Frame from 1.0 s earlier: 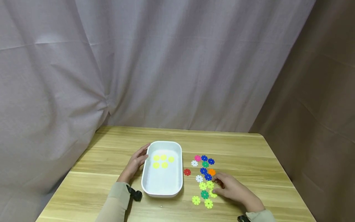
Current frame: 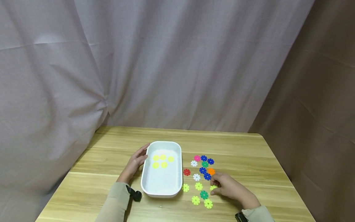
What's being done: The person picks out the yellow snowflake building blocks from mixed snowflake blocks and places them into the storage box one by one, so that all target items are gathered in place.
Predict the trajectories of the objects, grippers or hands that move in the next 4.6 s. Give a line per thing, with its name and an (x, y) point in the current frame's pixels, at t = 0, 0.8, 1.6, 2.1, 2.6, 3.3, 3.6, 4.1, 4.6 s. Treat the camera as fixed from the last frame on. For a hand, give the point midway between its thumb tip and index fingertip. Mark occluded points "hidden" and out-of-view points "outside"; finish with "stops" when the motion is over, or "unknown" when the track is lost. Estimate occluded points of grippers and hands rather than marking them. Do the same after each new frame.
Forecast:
yellow snowflake block: (213, 189) (210, 179) (181, 162) (171, 161) (172, 163) stops
right hand: (216, 189) (214, 177) (185, 160) (174, 159) (176, 161) (174, 161) (174, 159) (179, 155) (190, 159)

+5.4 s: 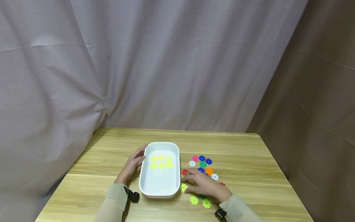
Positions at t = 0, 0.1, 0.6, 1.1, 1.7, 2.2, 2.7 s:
yellow snowflake block: (184, 187) (184, 188) (186, 187) (187, 186) (190, 168) (175, 161) (156, 169)
right hand: (189, 186) (188, 187) (192, 186) (194, 184) (197, 167) (181, 159) (163, 166)

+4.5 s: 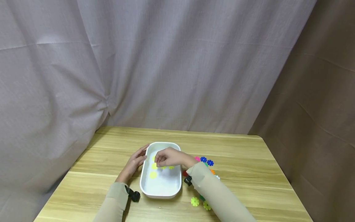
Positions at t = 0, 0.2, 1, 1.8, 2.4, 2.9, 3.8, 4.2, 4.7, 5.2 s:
yellow snowflake block: hidden (198, 187) (198, 187) (198, 187) (198, 186) (198, 186) (193, 173) (185, 166) (168, 165) (163, 172)
right hand: (163, 164) (167, 162) (200, 172) (202, 187) (203, 186) (203, 185) (198, 172) (191, 165) (174, 164) (168, 170)

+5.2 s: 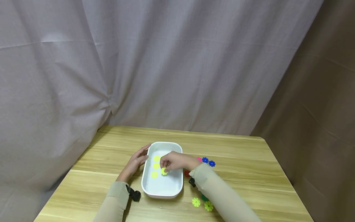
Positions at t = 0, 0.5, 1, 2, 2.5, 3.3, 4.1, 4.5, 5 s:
right hand: (170, 169) (170, 168) (169, 166) (181, 163) (196, 174) (199, 201) (202, 200) (200, 198) (200, 194)

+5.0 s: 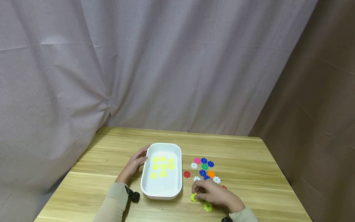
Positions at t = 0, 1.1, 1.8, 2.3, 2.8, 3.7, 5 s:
yellow snowflake block: (194, 197) (173, 172) stops
right hand: (199, 194) (179, 171) (176, 172) (176, 172) (175, 170) (193, 172) (210, 203)

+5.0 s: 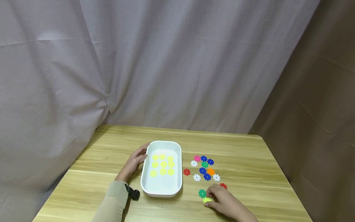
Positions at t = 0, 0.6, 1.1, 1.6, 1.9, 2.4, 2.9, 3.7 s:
yellow snowflake block: (207, 200) (209, 201) (210, 195) (200, 183) (188, 176) (168, 174) (159, 179) (157, 182)
right hand: (210, 200) (213, 200) (216, 194) (205, 182) (194, 174) (174, 172) (165, 177) (162, 178)

